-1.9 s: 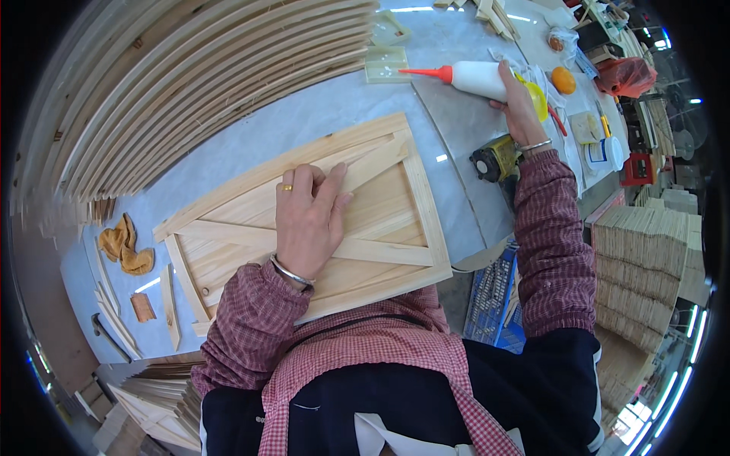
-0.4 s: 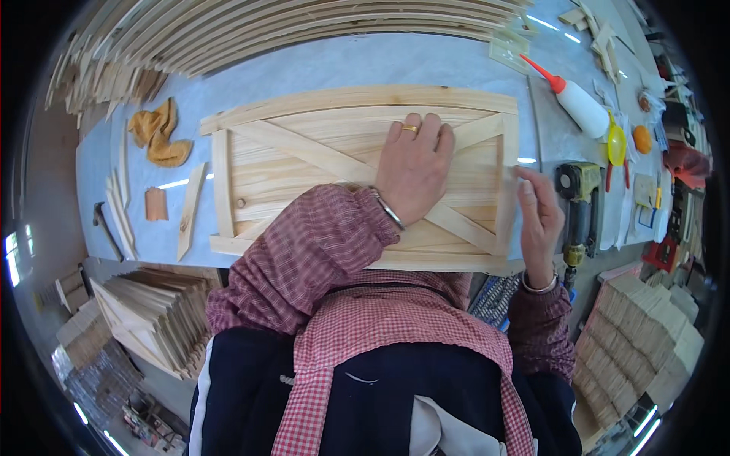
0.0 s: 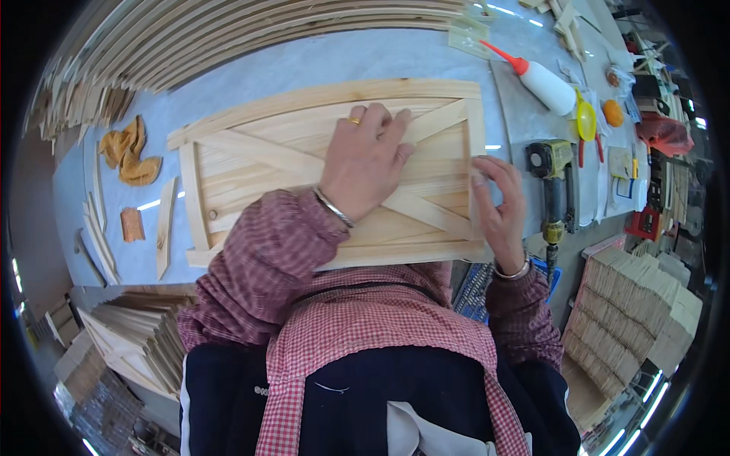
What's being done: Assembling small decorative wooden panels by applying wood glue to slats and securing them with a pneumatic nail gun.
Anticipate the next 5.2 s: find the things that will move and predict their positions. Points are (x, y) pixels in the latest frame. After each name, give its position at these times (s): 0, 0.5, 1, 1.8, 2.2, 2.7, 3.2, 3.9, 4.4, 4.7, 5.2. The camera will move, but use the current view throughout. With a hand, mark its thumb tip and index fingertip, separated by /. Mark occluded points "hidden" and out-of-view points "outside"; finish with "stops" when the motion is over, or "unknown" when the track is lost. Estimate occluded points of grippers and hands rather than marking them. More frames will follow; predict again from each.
yellow pneumatic nail gun: (552, 182) (552, 182) (552, 182) (552, 182) (552, 182) (552, 182) (556, 174) (512, 266) (436, 231) (360, 197) (266, 158)
wooden panel with X brace: (336, 173) (284, 208) (283, 197) (301, 184) (299, 191) (323, 183) (353, 177) (343, 177) (298, 182) (268, 186) (237, 201)
left hand: (398, 145)/(397, 117) (173, 178)/(160, 154) (209, 150)/(195, 117) (211, 145)/(200, 119) (228, 157)/(205, 121) (339, 191)/(341, 159) (342, 182)/(347, 155) (337, 181)/(343, 152) (331, 186)/(328, 145) (326, 191)/(316, 142) (216, 156)/(196, 125)
right hand: (486, 178)/(483, 162) (487, 242)/(490, 223) (462, 248)/(467, 230) (471, 224)/(486, 212) (474, 229)/(489, 220) (474, 225)/(489, 214) (550, 197)/(570, 179) (492, 284)/(503, 277) (421, 268)/(437, 244) (356, 241)/(376, 217) (266, 214)/(298, 195)

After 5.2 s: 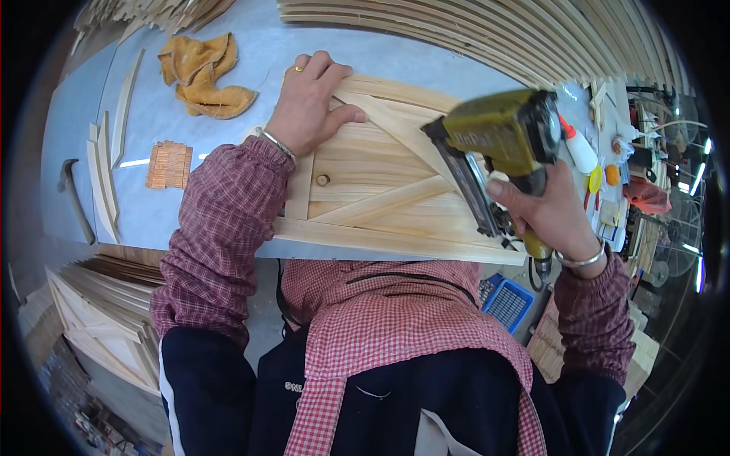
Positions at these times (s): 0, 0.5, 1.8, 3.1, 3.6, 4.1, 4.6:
yellow pneumatic nail gun: (508, 146) (430, 92) (576, 208) (540, 178) (545, 225) (515, 248) (509, 219)
wooden panel with X brace: (411, 169) (399, 164) (462, 160) (450, 159) (436, 175) (412, 188) (418, 176)
left hand: (357, 114)/(350, 70) (357, 110)/(346, 70) (469, 179)/(481, 154) (465, 178)/(476, 152) (376, 217)/(372, 172) (317, 244)/(305, 217) (319, 240)/(309, 214)
right hand: (491, 190)/(497, 182) (423, 133)/(439, 121) (563, 223)/(562, 226) (532, 207)/(535, 203) (527, 250)/(529, 240) (499, 274)/(502, 265) (488, 250)/(492, 235)

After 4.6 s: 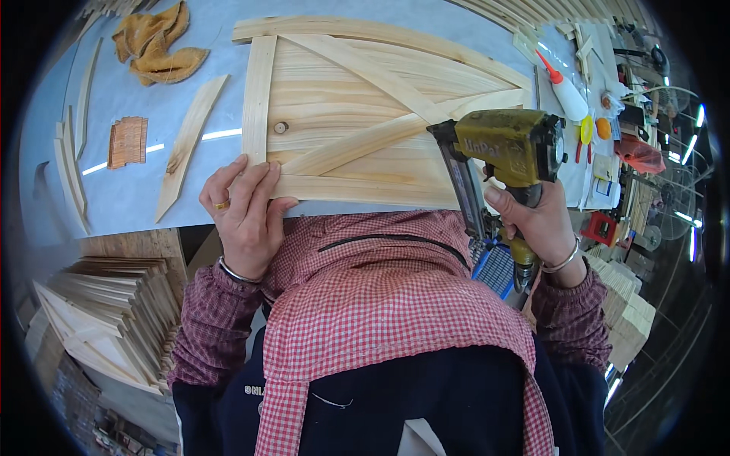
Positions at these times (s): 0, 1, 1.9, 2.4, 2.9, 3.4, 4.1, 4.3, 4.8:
yellow pneumatic nail gun: (510, 157) (408, 185) (582, 171) (568, 158) (572, 160) (570, 178) stops
wooden panel with X brace: (399, 114) (399, 111) (407, 117) (417, 113) (431, 122) (429, 120) (76, 355) (89, 368) (85, 334)
left hand: (289, 197)/(276, 167) (295, 203)/(280, 174) (306, 200)/(315, 173) (441, 108)/(445, 88) (443, 52)/(443, 18) (457, 62)/(439, 16) outside (134, 438)/(140, 439) (115, 405)/(123, 407)
right hand: (488, 194)/(490, 179) (383, 248)/(390, 208) (573, 180)/(586, 172) (575, 173)/(593, 157) (576, 178)/(600, 170) (592, 207)/(611, 198) (558, 219)/(573, 197) (541, 233)/(553, 208) (522, 226)/(529, 200)

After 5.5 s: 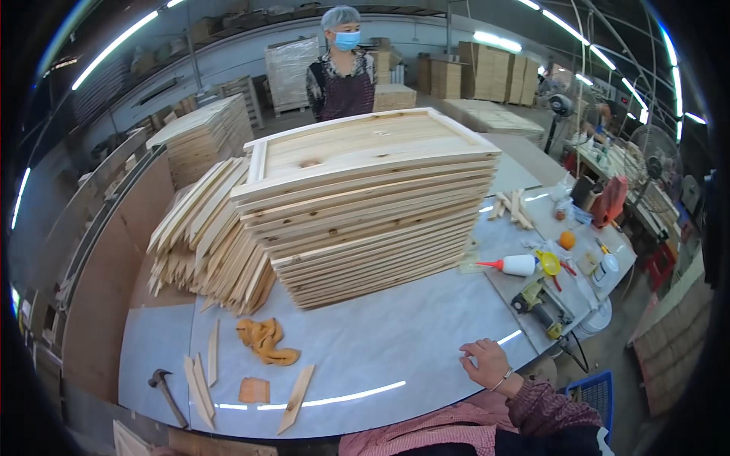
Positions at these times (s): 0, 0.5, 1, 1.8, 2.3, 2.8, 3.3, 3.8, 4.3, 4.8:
framed wooden panel with dark knot: (365, 148) (365, 148) (366, 133) (427, 203) (434, 362) (413, 357) (411, 341) (424, 356) stops
left hand: (192, 432)/(179, 423) (181, 448)/(178, 440) (181, 418)/(168, 410) (253, 369)/(257, 354) (330, 407)/(327, 389) (347, 391)/(336, 383) (350, 351)/(340, 354) (352, 374)/(338, 371) (257, 301)/(251, 298) (247, 276)/(242, 276)
right hand: (464, 357)/(463, 350) (476, 222)/(480, 200) (429, 169)/(443, 142) (539, 255)/(530, 230) (530, 391)/(518, 382) (489, 392)/(483, 375) (476, 376)/(474, 355) (475, 401)/(473, 383) (492, 347)/(489, 337) (515, 262)/(514, 242)

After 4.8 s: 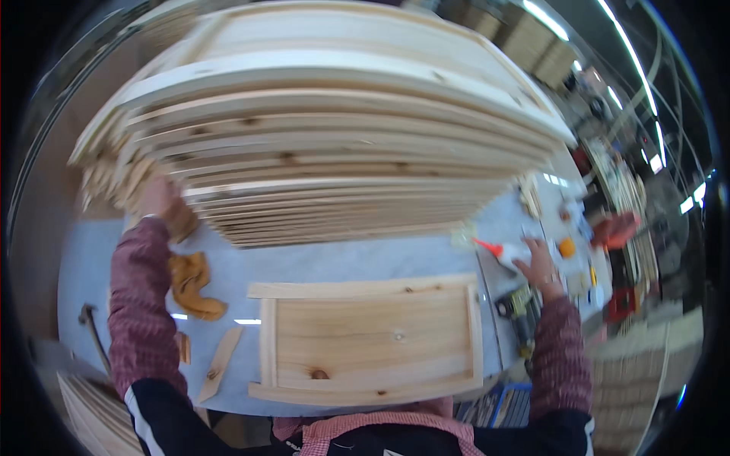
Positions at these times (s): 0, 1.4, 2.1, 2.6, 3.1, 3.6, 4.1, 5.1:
white glue bottle with red nozzle: (512, 255) (559, 325) (542, 343) (530, 352) (534, 345) (569, 353) (563, 365) (511, 438)
long wooden slat with pointed ends: hidden (364, 327) (348, 374) (346, 366) (347, 355) (355, 379) (237, 382) (375, 448)
left hand: (172, 195)/(167, 194) (272, 405)/(266, 389) (256, 402)/(250, 389) (300, 378)/(301, 370) (281, 369)/(279, 362) (333, 393)/(325, 385) outside/(250, 428) outside/(405, 430)
right hand: (517, 262)/(525, 238) (577, 331)/(569, 320) (563, 349)/(552, 336) (553, 355)/(542, 341) (556, 352)/(542, 334) (593, 369)/(589, 335) (586, 381)/(597, 342) outside/(554, 393)

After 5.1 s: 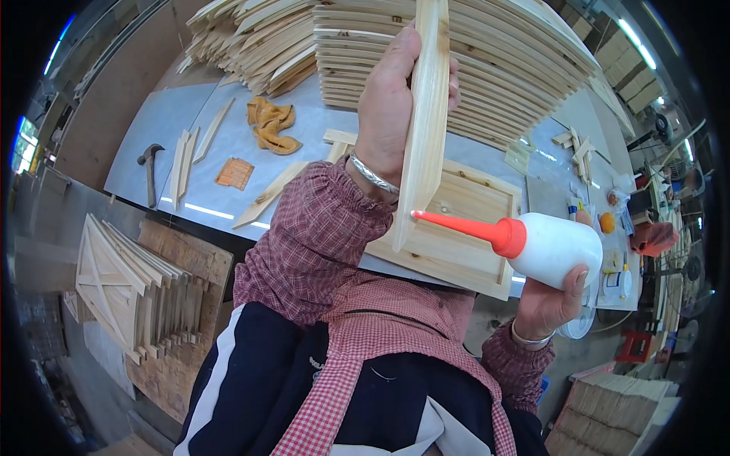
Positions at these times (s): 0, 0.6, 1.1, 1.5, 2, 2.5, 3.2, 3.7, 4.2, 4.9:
white glue bottle with red nozzle: (545, 247) (593, 217) (628, 163) (642, 130) (639, 136) (546, 219) (543, 233) (537, 238) (537, 243) (541, 251)
long wooden slat with pointed ends: (429, 74) (524, 82) (550, 94) (546, 103) (498, 119) (442, 214) (440, 198) (431, 195) (423, 196) (415, 199)
left hand: (399, 26)/(449, 52) (494, 65)/(516, 71) (509, 101)/(532, 109) (493, 123)/(520, 127) (437, 163)/(443, 147) (394, 192)/(415, 183) (417, 190)/(432, 186) (415, 192)/(434, 187) (414, 194)/(433, 186) (267, 188)/(263, 178)
right hand: (587, 270)/(583, 218) (629, 238)/(629, 205) (654, 180)/(653, 166) (665, 144)/(663, 143) (658, 152)/(650, 141) (558, 224)/(551, 216) (553, 240)/(546, 228) (551, 243)/(543, 231) (549, 248)/(541, 235) (553, 258)/(545, 243)

